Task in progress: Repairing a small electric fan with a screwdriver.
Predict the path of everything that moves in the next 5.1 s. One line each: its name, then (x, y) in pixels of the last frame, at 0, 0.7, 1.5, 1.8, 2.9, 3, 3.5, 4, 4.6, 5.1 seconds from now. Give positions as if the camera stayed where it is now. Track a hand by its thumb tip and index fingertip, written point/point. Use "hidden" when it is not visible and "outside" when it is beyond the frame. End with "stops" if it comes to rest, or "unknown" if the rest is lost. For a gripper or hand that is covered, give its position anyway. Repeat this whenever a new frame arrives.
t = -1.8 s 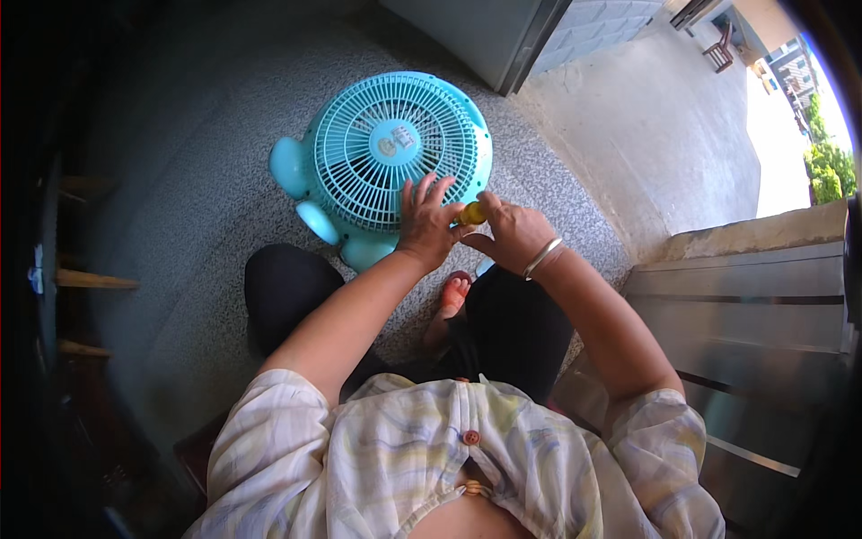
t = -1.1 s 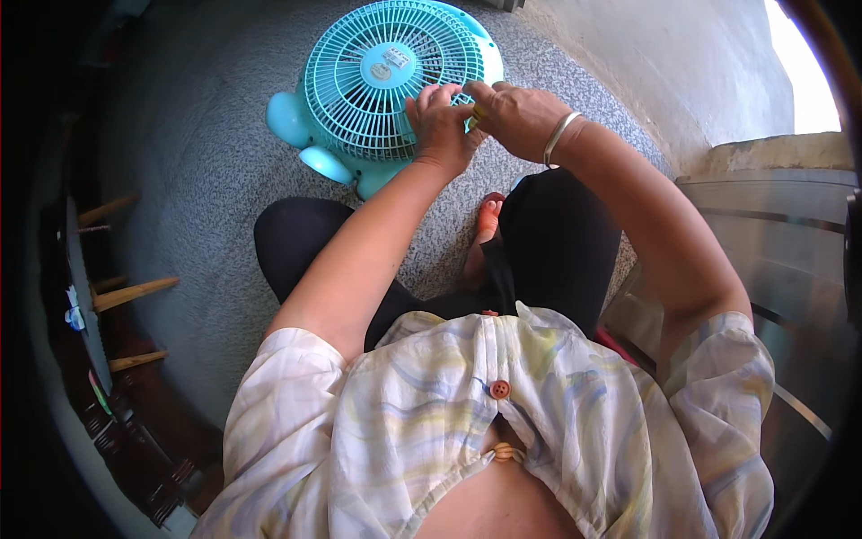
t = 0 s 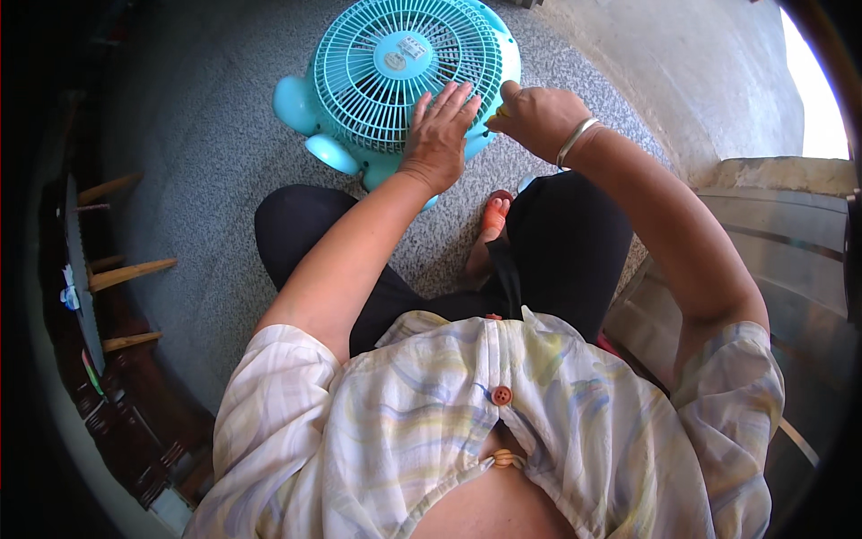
right hand: (490, 127)/(509, 105) (488, 127)/(504, 97) (496, 126)/(506, 99) (496, 134)/(505, 107) (504, 131)/(507, 101) (499, 137)/(493, 109) (494, 140)/(512, 113) (504, 118)/(531, 115) (496, 130)/(515, 102) (487, 125)/(513, 106)

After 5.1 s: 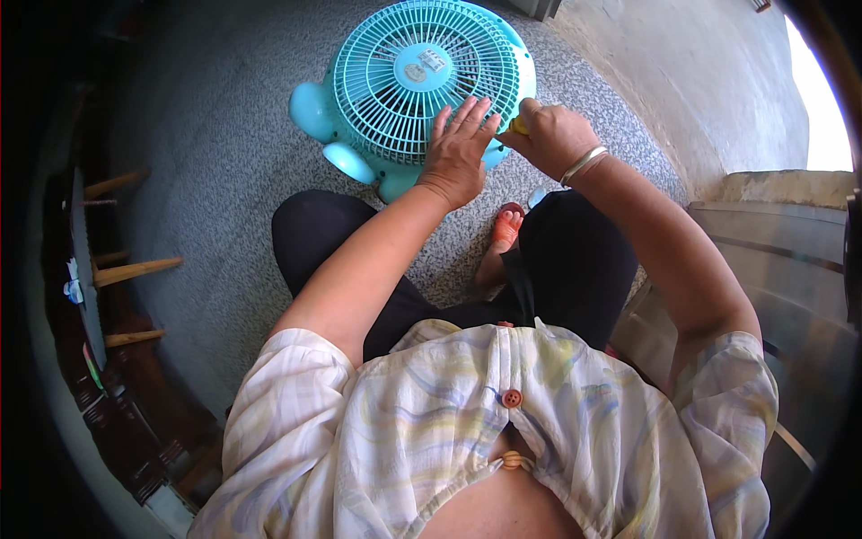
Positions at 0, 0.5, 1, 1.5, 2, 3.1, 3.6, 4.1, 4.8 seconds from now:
turquoise electric fan: (420, 85) (421, 83) (420, 85) (419, 86) (423, 86) (429, 93) stops
yellow-handled screwdriver: (519, 127) (517, 130) (522, 139) (513, 144) (529, 132) (574, 109) (548, 134) (541, 135) (527, 136)
right hand: (504, 139)/(530, 121) (510, 140)/(532, 120) (527, 151)/(536, 125) (517, 162)/(519, 132) (511, 141)/(539, 137) (581, 106)/(587, 102) (550, 134)/(559, 126) (538, 140)/(549, 124) (529, 134)/(534, 123)

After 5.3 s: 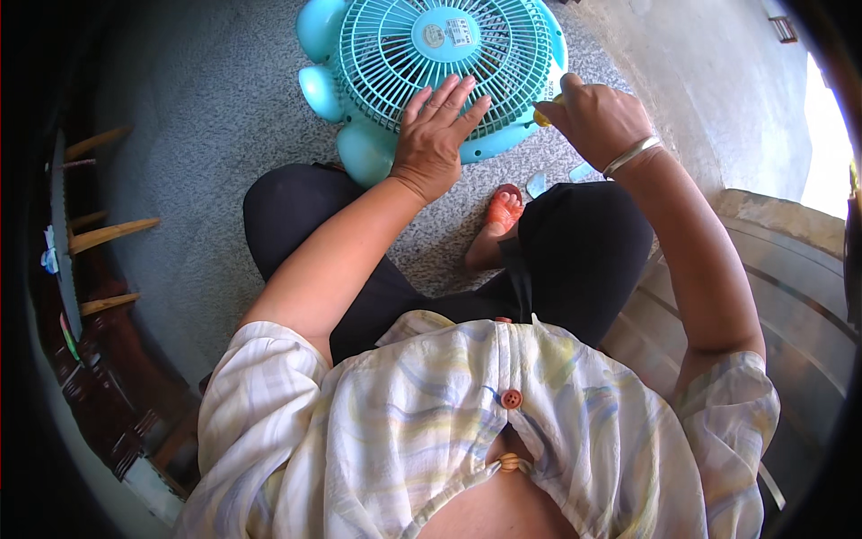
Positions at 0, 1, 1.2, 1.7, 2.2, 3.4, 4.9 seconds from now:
turquoise electric fan: (435, 59) (429, 61) (425, 61) (423, 65) (428, 57) (444, 53) (455, 50)
yellow-handled screwdriver: (544, 116) (532, 132) (536, 125) (531, 132) (560, 112) (564, 111) (583, 112)
left hand: (452, 131)/(489, 99) (459, 124)/(492, 96) (459, 124)/(490, 96) (461, 125)/(491, 95) (457, 127)/(489, 96) (451, 133)/(486, 96) (565, 136)/(568, 114)
right hand: (551, 113)/(572, 97) (537, 154)/(551, 123) (531, 141)/(556, 120) (521, 141)/(545, 115) (567, 113)/(588, 105) (562, 112)/(589, 109) (568, 110)/(573, 81)

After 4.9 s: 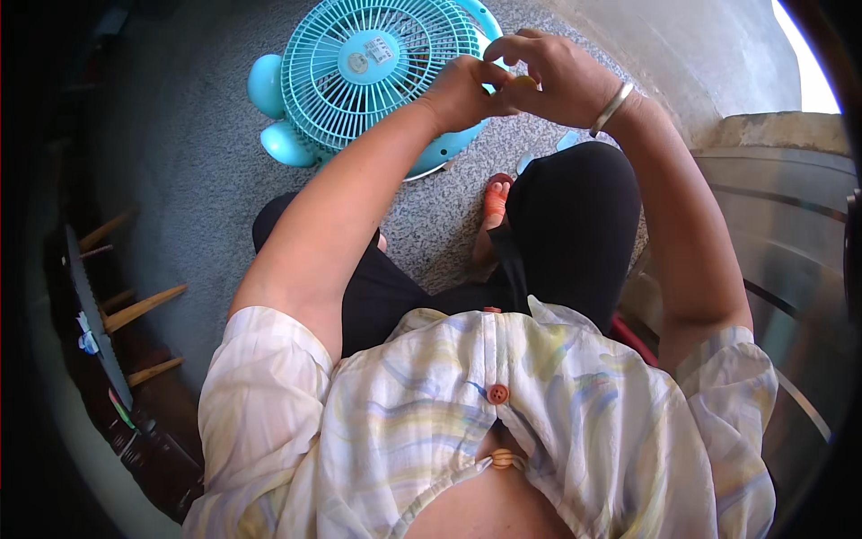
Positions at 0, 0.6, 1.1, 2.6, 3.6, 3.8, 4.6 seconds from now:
yellow-handled screwdriver: (519, 85) (491, 72) (486, 71) (493, 84) (491, 87) (481, 88) (481, 85)
left hand: (514, 113)/(512, 91) (505, 101)/(499, 87) (495, 102)/(491, 91) (496, 107)/(498, 88) (493, 111)/(496, 89) stops
right hand: (494, 89)/(493, 59) (485, 87)/(497, 61) (483, 81)/(500, 63) (484, 93)/(496, 73) (480, 99)/(495, 77) (472, 111)/(489, 82) (480, 102)/(487, 73)

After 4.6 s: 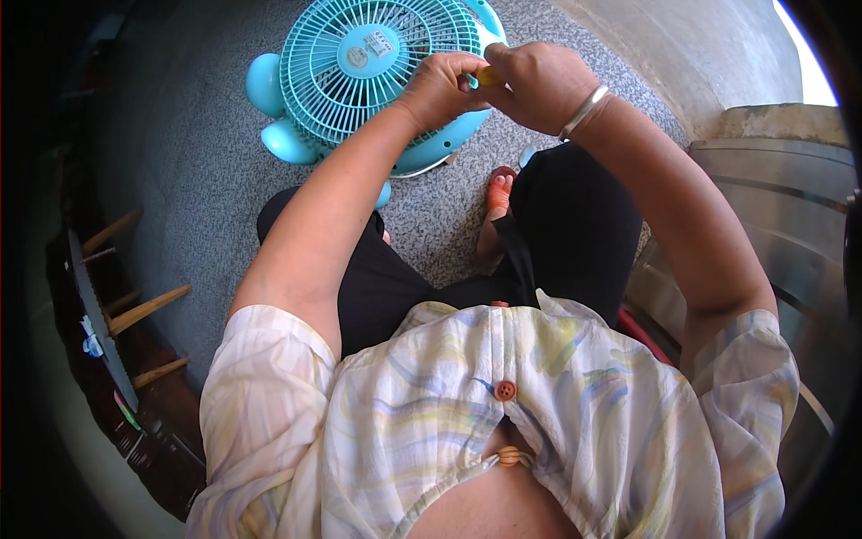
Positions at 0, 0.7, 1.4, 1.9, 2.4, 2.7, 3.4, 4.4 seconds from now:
yellow-handled screwdriver: (486, 77) (495, 75) (504, 82) (578, 93) (525, 80) (531, 74) (509, 74) (510, 91)
left hand: (496, 101)/(496, 82) (497, 97)/(499, 79) (466, 57)/(466, 24) unknown
right hand: (486, 93)/(493, 64) (480, 97)/(503, 69) (494, 77)/(529, 65) (579, 85)/(584, 79) (532, 81)/(537, 82) (540, 64)/(547, 52) (507, 77)/(517, 64) (520, 103)/(513, 81)

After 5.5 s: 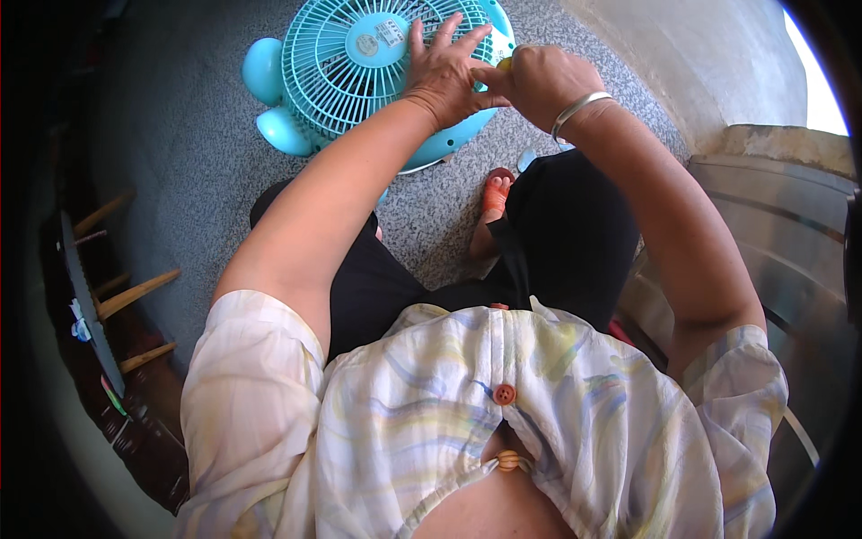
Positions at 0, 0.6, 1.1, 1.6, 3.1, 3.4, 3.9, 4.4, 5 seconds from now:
yellow-handled screwdriver: (504, 66) (510, 73) (507, 79) (506, 75) (558, 64) (569, 82) (557, 85) (543, 85) (531, 95)
left hand: (495, 96)/(495, 74) (503, 97)/(497, 81) (499, 96)/(494, 80) (498, 100)/(497, 83) (474, 91)/(481, 32) (437, 122)/(468, 68) (468, 109)/(459, 46) (467, 106)/(457, 45) unknown
right hand: (494, 78)/(523, 67) (507, 85)/(525, 60) (501, 93)/(514, 65) (497, 92)/(523, 71) (570, 65)/(584, 49) (587, 82)/(596, 66) (572, 86)/(582, 70) (554, 88)/(565, 70) (540, 100)/(548, 79)

